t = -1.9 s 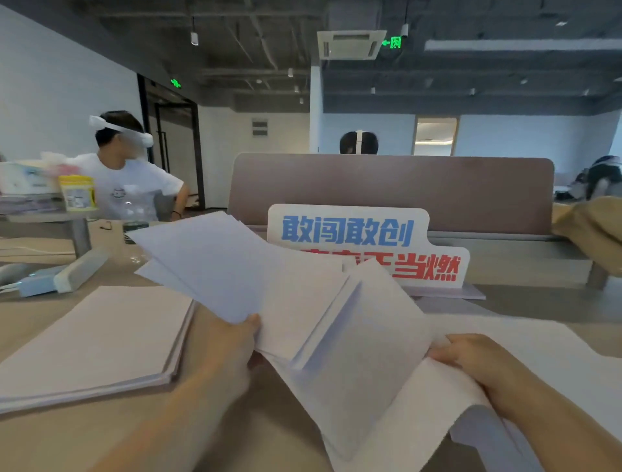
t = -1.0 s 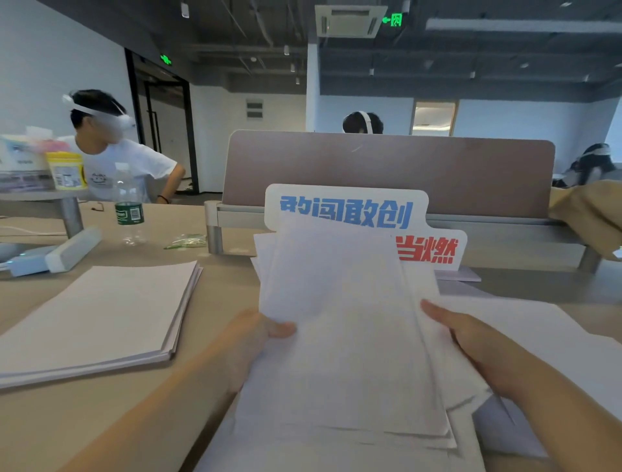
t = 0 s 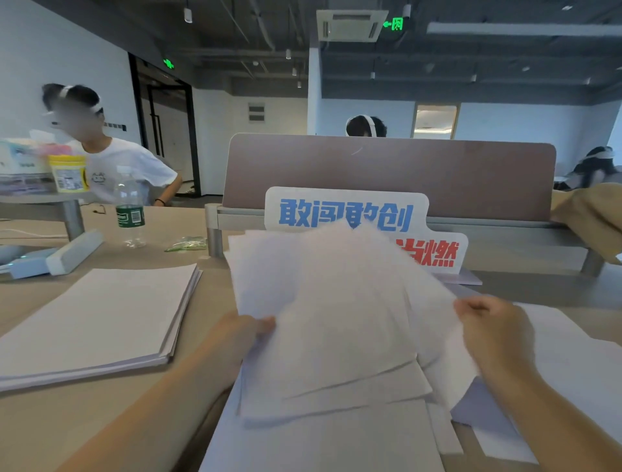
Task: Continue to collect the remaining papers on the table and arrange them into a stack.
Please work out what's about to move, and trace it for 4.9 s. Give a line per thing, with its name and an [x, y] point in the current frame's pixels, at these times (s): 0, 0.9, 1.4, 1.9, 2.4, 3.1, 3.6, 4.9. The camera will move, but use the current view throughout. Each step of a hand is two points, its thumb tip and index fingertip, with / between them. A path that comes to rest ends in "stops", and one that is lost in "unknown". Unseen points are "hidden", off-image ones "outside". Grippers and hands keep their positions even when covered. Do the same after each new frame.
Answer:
bunch of white paper sheets: [335, 331] [348, 327] [302, 302] [295, 295] [303, 319] [338, 331] [355, 320] [375, 293]
left hand: [276, 323]/[273, 322] [274, 298]/[289, 308] [260, 294]/[259, 276] [259, 297]/[266, 291] [273, 338]/[281, 323] [321, 343]/[332, 346] [208, 267]/[254, 292] [265, 252]/[270, 245]
right hand: [461, 298]/[454, 305] [431, 319]/[424, 313] [448, 295]/[440, 303] [374, 319]/[366, 328] [403, 345]/[397, 342] [401, 329]/[393, 333] [467, 356]/[445, 344] [489, 265]/[467, 233]

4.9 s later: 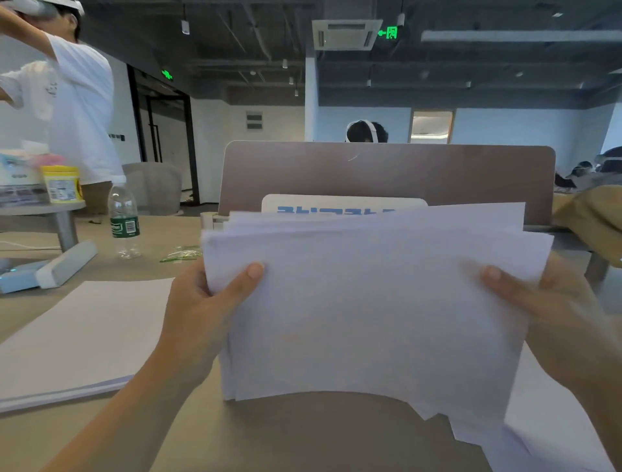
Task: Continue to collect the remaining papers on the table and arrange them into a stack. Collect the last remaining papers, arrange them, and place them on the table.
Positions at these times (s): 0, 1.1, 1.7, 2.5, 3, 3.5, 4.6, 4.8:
bunch of white paper sheets: [374, 307] [353, 305] [223, 239] [91, 330] hidden hidden hidden hidden
loose white paper sheets: [544, 418] [544, 418] [544, 418] [544, 418] [463, 371] [465, 365] [384, 383] [384, 396]
left hand: [257, 263]/[263, 256] [283, 292]/[276, 288] [184, 267]/[189, 275] [41, 344]/[55, 316] [339, 332]/[320, 308] [342, 338]/[322, 319] [290, 337]/[271, 316] [306, 333]/[289, 332]
right hand: [496, 274]/[470, 240] [429, 311]/[420, 298] [272, 304]/[263, 299] [208, 315]/[210, 314] [490, 337]/[517, 327] [493, 339]/[513, 339] [488, 410]/[455, 348] [471, 397]/[452, 337]

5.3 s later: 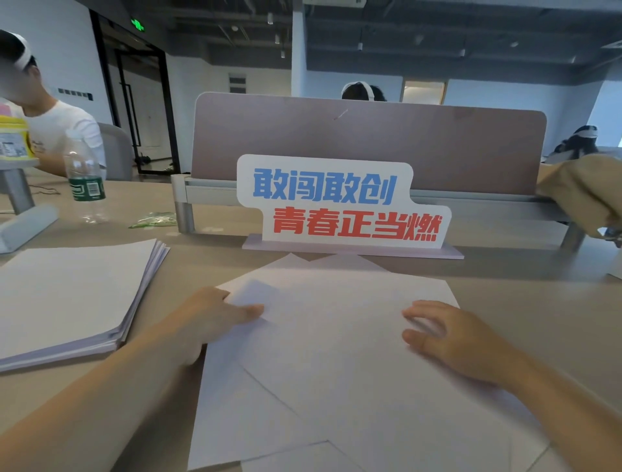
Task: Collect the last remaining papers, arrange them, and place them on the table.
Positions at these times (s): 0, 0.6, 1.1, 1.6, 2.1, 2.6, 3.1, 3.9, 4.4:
loose white paper sheets: [345, 360] [350, 352] [340, 358] [359, 329] [347, 350] [355, 358] [333, 352] [336, 353] [343, 341]
left hand: [266, 310]/[252, 318] [230, 291]/[228, 298] [251, 311]/[247, 305] [231, 280]/[231, 278] [237, 292]/[246, 285] [268, 304]/[272, 310] [240, 305]/[237, 302] [251, 311]/[251, 304] [253, 310]/[257, 306]
right hand: [401, 333]/[398, 309] [479, 292]/[476, 305] [429, 336]/[430, 335] [487, 333]/[479, 337] [449, 305]/[444, 312] [450, 305]/[436, 316] [467, 338]/[460, 341] [455, 286]/[455, 310] [508, 328]/[508, 319]

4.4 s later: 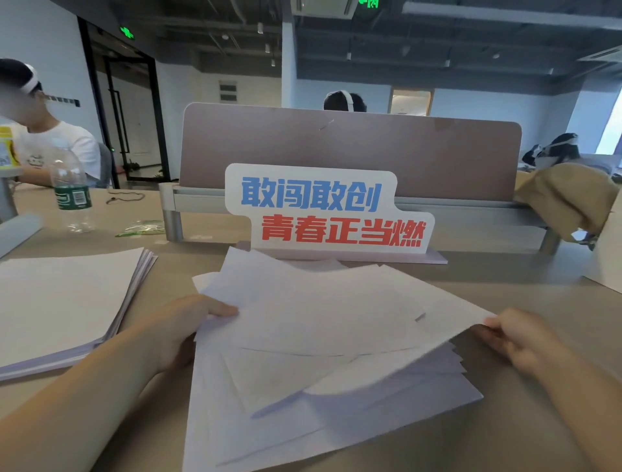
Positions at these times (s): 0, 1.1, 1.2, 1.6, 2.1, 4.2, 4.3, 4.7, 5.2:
loose white paper sheets: [326, 346] [359, 192] [358, 174] [362, 230] [354, 177] [335, 324] [324, 336] [315, 341] [334, 272]
left hand: [240, 317]/[244, 314] [239, 222]/[233, 197] [246, 218]/[242, 199] [250, 229]/[251, 218] [255, 166]/[226, 163] [241, 300]/[236, 307] [243, 304]/[233, 310] [243, 310]/[230, 314] [240, 248]/[247, 254]
right hand: [487, 330]/[487, 321] [468, 228]/[469, 237] [471, 223]/[465, 237] [485, 237]/[468, 216] [487, 172]/[491, 136] unknown

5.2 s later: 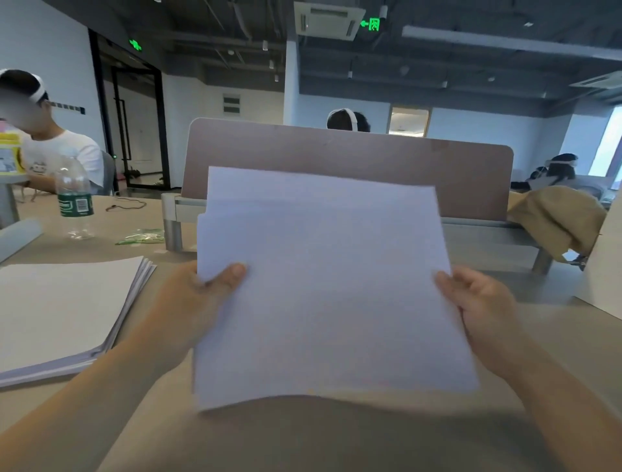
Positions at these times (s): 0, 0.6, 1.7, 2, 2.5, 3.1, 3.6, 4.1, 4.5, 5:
loose white paper sheets: [330, 287] [347, 282] [345, 290] [343, 298] [344, 291] [202, 373] [88, 293] [45, 318] hidden hidden
thick stack of white paper: [63, 316] [63, 316] [63, 316] [63, 316] [63, 316] [63, 316] [63, 316] [83, 330] [78, 334] [199, 274]
left hand: [241, 261]/[247, 267] [262, 274]/[267, 251] [252, 235]/[219, 162] [257, 233]/[213, 188] [249, 256]/[246, 251] [172, 366]/[167, 364] [9, 293]/[23, 278] outside outside [54, 185]/[101, 170]
right hand: [436, 270]/[418, 268] [456, 268]/[433, 261] [450, 247]/[493, 193] [455, 244]/[499, 210] [425, 275]/[418, 272] [192, 419]/[223, 353] [147, 287]/[146, 279] [104, 290]/[121, 284] [120, 297]/[134, 300] [239, 242]/[240, 247]

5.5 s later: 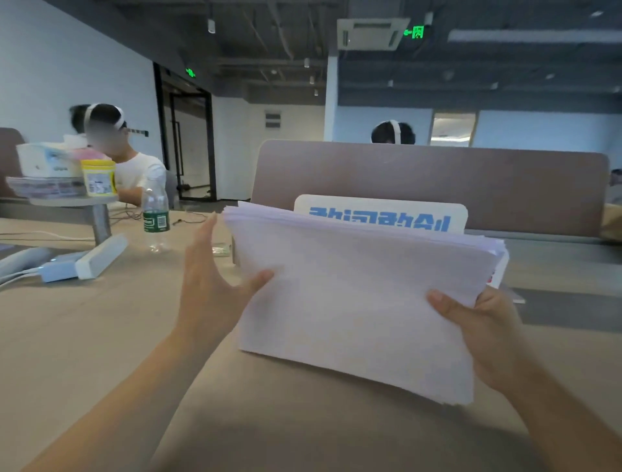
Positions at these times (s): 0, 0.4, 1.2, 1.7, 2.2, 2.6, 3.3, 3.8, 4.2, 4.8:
thick stack of white paper: [360, 297] [359, 308] [378, 312] [381, 311] [376, 305] [381, 312] [360, 296] [359, 317] [361, 387] [372, 359]
left hand: [271, 269]/[219, 215] [282, 290]/[274, 286] [281, 254]/[284, 258] [303, 283]/[293, 263] [286, 267]/[284, 260] [304, 308]/[305, 280] [278, 271]/[283, 279] [293, 302]/[308, 308] [313, 333]/[325, 360] [313, 329]/[331, 338]
right hand: [440, 303]/[421, 277] [440, 293]/[431, 281] [493, 286]/[480, 269] [495, 296]/[470, 268] [487, 289]/[463, 283] [509, 300]/[466, 280] [472, 316]/[448, 310] [422, 326]/[422, 306] [428, 352]/[413, 354] [437, 315]/[424, 309]

